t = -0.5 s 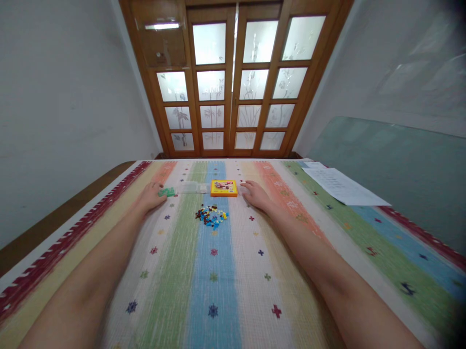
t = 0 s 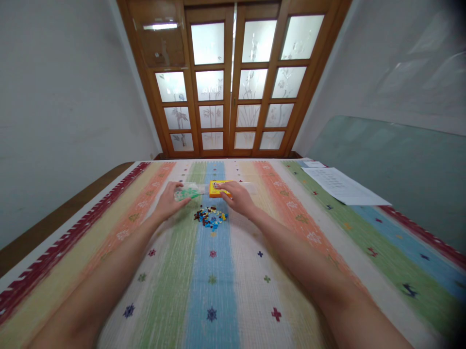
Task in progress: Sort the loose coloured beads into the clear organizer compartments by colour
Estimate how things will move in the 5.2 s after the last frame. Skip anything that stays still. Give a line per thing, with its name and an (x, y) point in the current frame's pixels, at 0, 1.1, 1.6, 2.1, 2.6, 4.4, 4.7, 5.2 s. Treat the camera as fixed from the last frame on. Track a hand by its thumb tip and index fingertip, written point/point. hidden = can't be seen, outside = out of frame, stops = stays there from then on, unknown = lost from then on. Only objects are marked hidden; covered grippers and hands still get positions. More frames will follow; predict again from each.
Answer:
yellow plastic box with picture lid: (218, 189) (218, 189) (218, 189) (218, 189) (218, 189) (200, 187) (192, 186) (192, 186)
clear plastic box: (187, 194) (203, 201) (204, 202) (206, 200) (201, 203) hidden (156, 182) (156, 182)
clear plastic box: (190, 185) (190, 185) (190, 185) (190, 185) (190, 185) (173, 184) (166, 183) (167, 183)
small clear plastic box: (203, 188) (203, 188) (203, 188) (203, 188) (203, 188) (182, 186) (175, 185) (175, 185)
clear plastic box: (247, 188) (247, 188) (247, 188) (247, 188) (247, 188) (221, 189) (213, 185) (215, 186)
left hand: (189, 199)/(183, 188) (200, 210)/(203, 187) (196, 214)/(210, 196) (199, 212)/(210, 194) (207, 205)/(200, 200) unknown
right hand: (224, 193)/(219, 190) (222, 200)/(218, 198) (221, 207)/(218, 204) (222, 205)/(216, 199) (210, 214)/(205, 202) (221, 196)/(221, 187) (215, 192)/(213, 186) (240, 192)/(236, 191)

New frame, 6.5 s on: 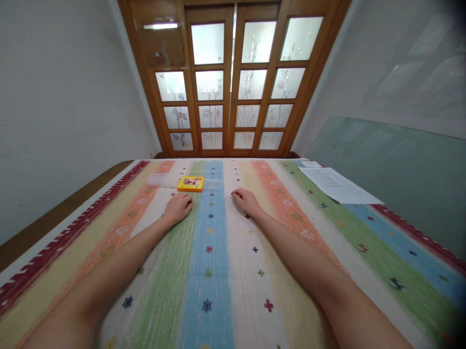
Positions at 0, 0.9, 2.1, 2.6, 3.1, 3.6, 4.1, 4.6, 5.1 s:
right hand: (234, 195)/(231, 196) (233, 196)/(231, 198) (219, 213)/(218, 201) (218, 221)/(218, 201) (218, 223)/(218, 202) unknown

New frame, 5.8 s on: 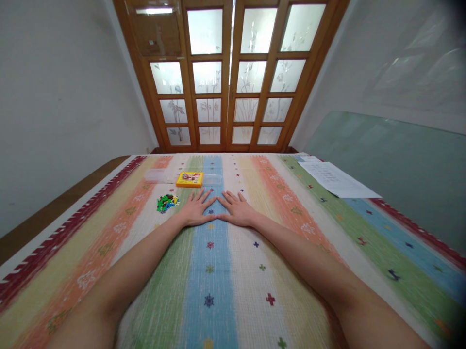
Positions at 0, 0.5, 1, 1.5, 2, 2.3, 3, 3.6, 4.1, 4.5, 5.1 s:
yellow plastic box with picture lid: (190, 179) (190, 179) (190, 179) (200, 179) (230, 180) stops
pile of coloured beads: (167, 203) (167, 203) (167, 203) (167, 203) (167, 203) (167, 203) (167, 203) (173, 201) (192, 205) (219, 207) (219, 207)
clear plastic box: (152, 175) (152, 175) (158, 176) (162, 176) (184, 176) (177, 179) stops
clear plastic box: (164, 176) (164, 176) (169, 177) (173, 177) (195, 178) stops
small clear plastic box: (173, 178) (173, 178) (177, 179) (181, 179) (209, 180) stops
clear plastic box: (213, 179) (213, 179) (211, 177) (220, 178) (251, 179) stops
right hand: (217, 217)/(217, 198) (228, 198)/(226, 199) (207, 190)/(206, 181) (212, 189)/(213, 180) (240, 187)/(242, 180) (240, 187)/(242, 182) (241, 188)/(241, 183) (239, 186)/(238, 182) (239, 185)/(239, 182) (240, 185)/(240, 182) (238, 186)/(235, 183)

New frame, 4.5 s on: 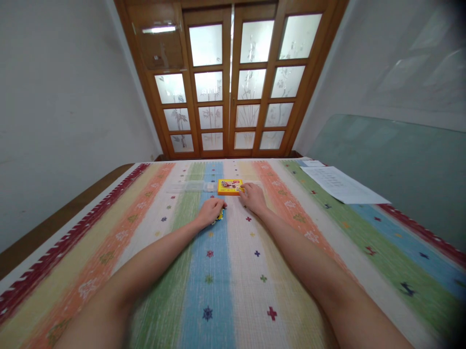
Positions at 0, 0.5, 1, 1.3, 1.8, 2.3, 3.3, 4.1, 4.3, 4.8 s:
clear plastic box: (252, 184) (252, 184) (252, 184) (253, 186) (252, 188) (228, 192) (238, 206) (254, 187) stops
left hand: (223, 200)/(227, 209) (219, 190)/(225, 200) (208, 188)/(213, 193) (213, 192)/(221, 194) (220, 197)/(224, 196) (228, 199)/(224, 183) (234, 207)/(233, 189) (216, 197)/(219, 191) (216, 200)/(220, 195) (221, 202)/(223, 197)
right hand: (241, 191)/(241, 188) (239, 192)/(236, 189) (227, 202)/(224, 202) (254, 183)/(251, 181) (259, 194)/(258, 186) (234, 202)/(232, 193) (247, 185)/(246, 181) (257, 193)/(255, 194) (261, 195)/(259, 196) (232, 194)/(228, 185)

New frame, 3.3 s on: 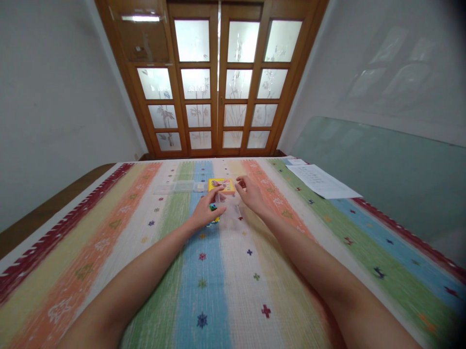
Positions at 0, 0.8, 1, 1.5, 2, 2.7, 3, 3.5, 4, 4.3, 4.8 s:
clear plastic box: (230, 207) (245, 186) (246, 184) stops
left hand: (225, 207)/(224, 188) (207, 197)/(209, 191) (207, 200)/(210, 195) (212, 202)/(213, 197) (212, 201)/(214, 195) (212, 200)/(214, 196) (211, 199)/(213, 194) (201, 197)/(201, 190) (194, 194)/(195, 187) (197, 188)/(193, 180) (200, 188)/(195, 180)
right hand: (238, 184)/(237, 180) (247, 192)/(245, 192) (251, 193)/(249, 195) (223, 193)/(219, 184) (223, 188)/(221, 185) (222, 175)/(221, 176) (225, 195)/(225, 196) (222, 191)/(221, 189) (201, 191)/(201, 186) (200, 191)/(200, 185) (204, 189)/(205, 189)

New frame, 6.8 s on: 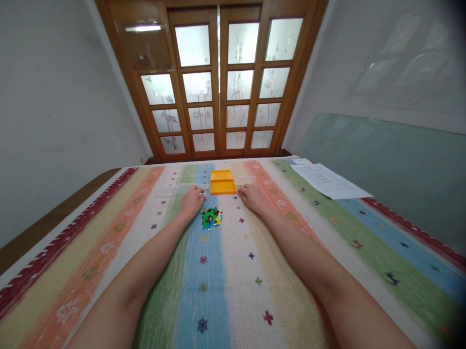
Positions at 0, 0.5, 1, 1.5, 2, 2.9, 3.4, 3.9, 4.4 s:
clear plastic box: (183, 189) (183, 189) (183, 189) (183, 189) (187, 190) (205, 199) (208, 200) (219, 196) (182, 192)
left hand: (204, 195)/(205, 193) (204, 193)/(206, 193) (206, 195)/(208, 193) (198, 189)/(200, 188) (188, 195)/(186, 185) (212, 205)/(208, 189) (215, 202)/(208, 190) (208, 208)/(213, 189) (180, 191)/(174, 181)
right hand: (242, 193)/(238, 194) (241, 193)/(238, 192) (241, 193)/(239, 193) (241, 193)/(239, 192) (244, 191)/(242, 188) (215, 208)/(211, 203) (220, 202)/(216, 201) (230, 189)/(226, 187) (234, 192)/(232, 190)

